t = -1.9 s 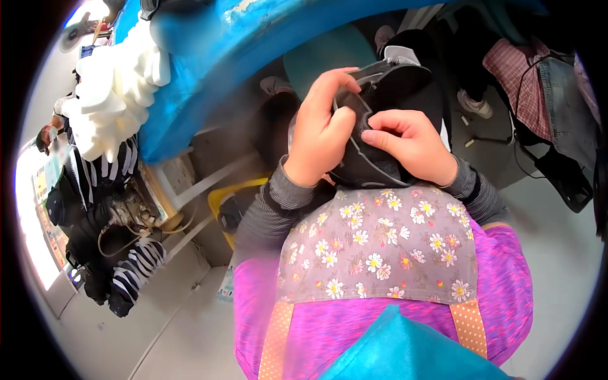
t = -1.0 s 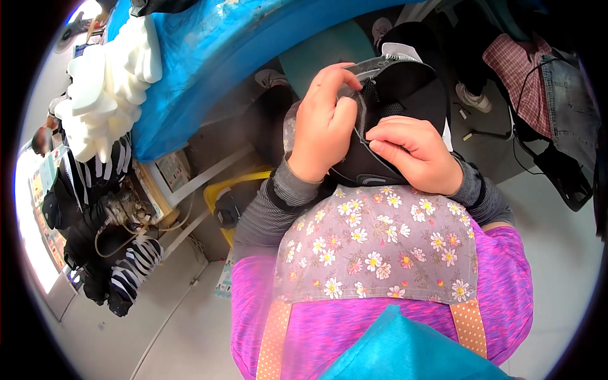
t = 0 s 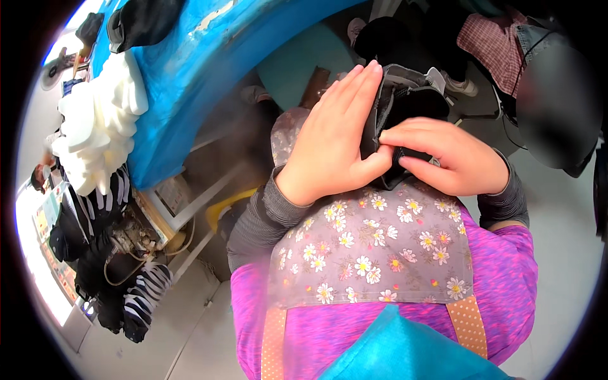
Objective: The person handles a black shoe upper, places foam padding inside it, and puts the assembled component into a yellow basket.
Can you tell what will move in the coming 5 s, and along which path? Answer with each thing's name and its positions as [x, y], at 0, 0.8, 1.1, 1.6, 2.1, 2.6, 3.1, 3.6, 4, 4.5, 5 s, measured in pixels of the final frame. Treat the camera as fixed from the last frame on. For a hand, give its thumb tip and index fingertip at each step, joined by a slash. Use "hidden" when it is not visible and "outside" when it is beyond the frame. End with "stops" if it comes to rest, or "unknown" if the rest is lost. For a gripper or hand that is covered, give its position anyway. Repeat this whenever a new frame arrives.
black shoe upper with white trim: [397, 122] [396, 132] [394, 132] [394, 135] [387, 126] [379, 139] [377, 139] [376, 125] [373, 130] [368, 125] [366, 129]
left hand: [385, 141]/[380, 68] [358, 138]/[386, 74] [364, 129]/[381, 78] [359, 133]/[381, 93] [338, 125]/[351, 87] [344, 131]/[364, 102] [346, 124]/[364, 100] [336, 112]/[340, 94] [334, 119]/[346, 97] [328, 118]/[332, 96] [346, 124]/[348, 101]
right hand: [411, 157]/[388, 138] [391, 115]/[395, 109] [383, 110]/[386, 100] [385, 117]/[391, 110] [369, 127]/[383, 104] [370, 123]/[381, 121] [366, 122]/[384, 120] [369, 128]/[375, 103] [367, 118]/[384, 117] [367, 125]/[384, 106] [370, 111]/[382, 108]

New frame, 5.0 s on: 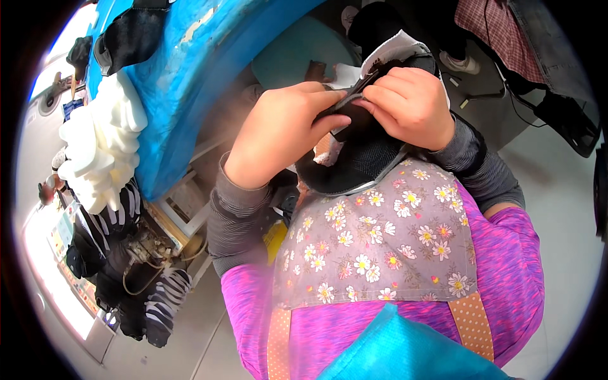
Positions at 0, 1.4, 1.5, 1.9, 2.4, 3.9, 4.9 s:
black shoe upper with white trim: [361, 123] [356, 120] [356, 118] [355, 111] [321, 93] [268, 186] [270, 182]
left hand: [340, 121]/[339, 97] [334, 104]/[322, 97] [334, 98]/[317, 94] [326, 110]/[307, 107] [268, 102]/[248, 85] [244, 194]/[228, 197] [268, 167]/[255, 153]
right hand: [363, 105]/[375, 100] [348, 79]/[365, 63] [353, 72]/[363, 48] [354, 43]/[374, 31] outside [297, 146]/[279, 136] [303, 140]/[294, 131]

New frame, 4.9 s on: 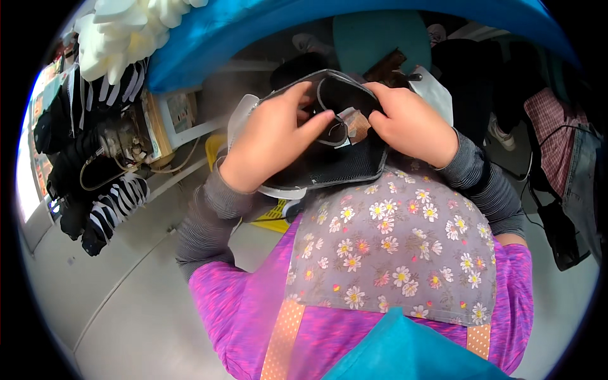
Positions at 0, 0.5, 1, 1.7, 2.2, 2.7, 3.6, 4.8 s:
black shoe upper with white trim: [318, 133] [335, 129] [344, 130] [349, 132] stops
left hand: [332, 117]/[319, 95] [340, 91]/[323, 96] [362, 115]/[342, 109] [352, 116]/[349, 115] [353, 105]/[350, 103] [351, 98]/[343, 101] [336, 104]/[327, 112] [332, 103]/[314, 106]
right hand: [376, 113]/[368, 99] [384, 111]/[381, 104] [389, 102]/[379, 86] [390, 101]/[377, 80] [391, 99]/[379, 82] [380, 99]/[367, 81] [372, 84]/[370, 72] [356, 105]/[364, 91]

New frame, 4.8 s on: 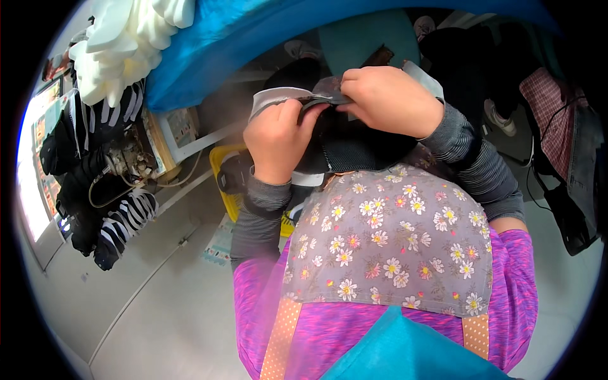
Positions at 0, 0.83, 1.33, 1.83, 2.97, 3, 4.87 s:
black shoe upper with white trim: [337, 131] [324, 124] [328, 130] [310, 107] [222, 175] [205, 169] [203, 159]
left hand: [318, 107]/[300, 113] [269, 113]/[252, 115] [261, 133]/[227, 122] [213, 87]/[189, 76] [228, 66]/[255, 38] [221, 66]/[256, 39] [185, 84]/[219, 40]
right hand: [341, 107]/[348, 93] [336, 91]/[353, 83] [323, 95]/[335, 79] [348, 60]/[348, 41] [322, 100]/[311, 55] [324, 103]/[310, 58] [298, 89]/[300, 53]

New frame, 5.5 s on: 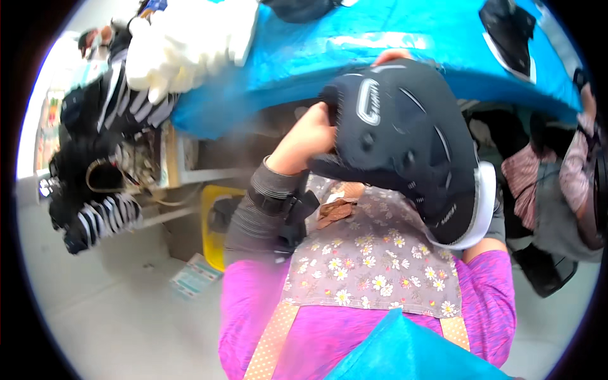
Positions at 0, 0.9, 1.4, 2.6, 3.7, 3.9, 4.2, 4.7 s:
black shoe upper with white trim: [404, 142] [432, 172] [432, 182] [427, 176] [440, 184] [437, 174] [443, 183] [438, 192]
left hand: [358, 126]/[364, 107] [395, 169]/[385, 165] [394, 174]/[381, 166] [406, 192]/[392, 186] [393, 176]/[381, 165] [413, 199]/[406, 182] [411, 176]/[393, 165] [407, 141]/[390, 124]
right hand: [387, 90]/[387, 72] [417, 119]/[405, 105] [417, 151]/[407, 124] [389, 154]/[388, 145] [422, 133]/[419, 121] [430, 143]/[425, 129] [432, 136]/[419, 130] [402, 145]/[404, 117]

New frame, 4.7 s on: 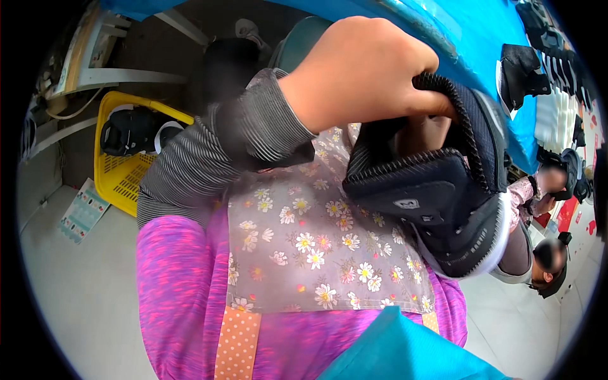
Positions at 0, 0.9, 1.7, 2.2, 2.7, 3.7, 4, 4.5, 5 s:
black shoe upper with white trim: [437, 176] [448, 147] [455, 163] [438, 181] [445, 177] [421, 169] [436, 151] [434, 129] [438, 141]
left hand: [426, 107]/[412, 77] [402, 152]/[379, 129] [411, 137]/[390, 128] [392, 186]/[365, 147] [392, 185]/[392, 169] [377, 132]/[364, 121] [385, 168]/[363, 148] [409, 169]/[364, 156] [401, 162]/[401, 126]
right hand: [415, 107]/[418, 77] [449, 95]/[426, 82] [404, 106]/[414, 76] [442, 120]/[438, 113] [421, 120]/[404, 109] [452, 132]/[461, 97] [411, 79]/[394, 73] [401, 97]/[372, 98] [437, 95]/[396, 70]

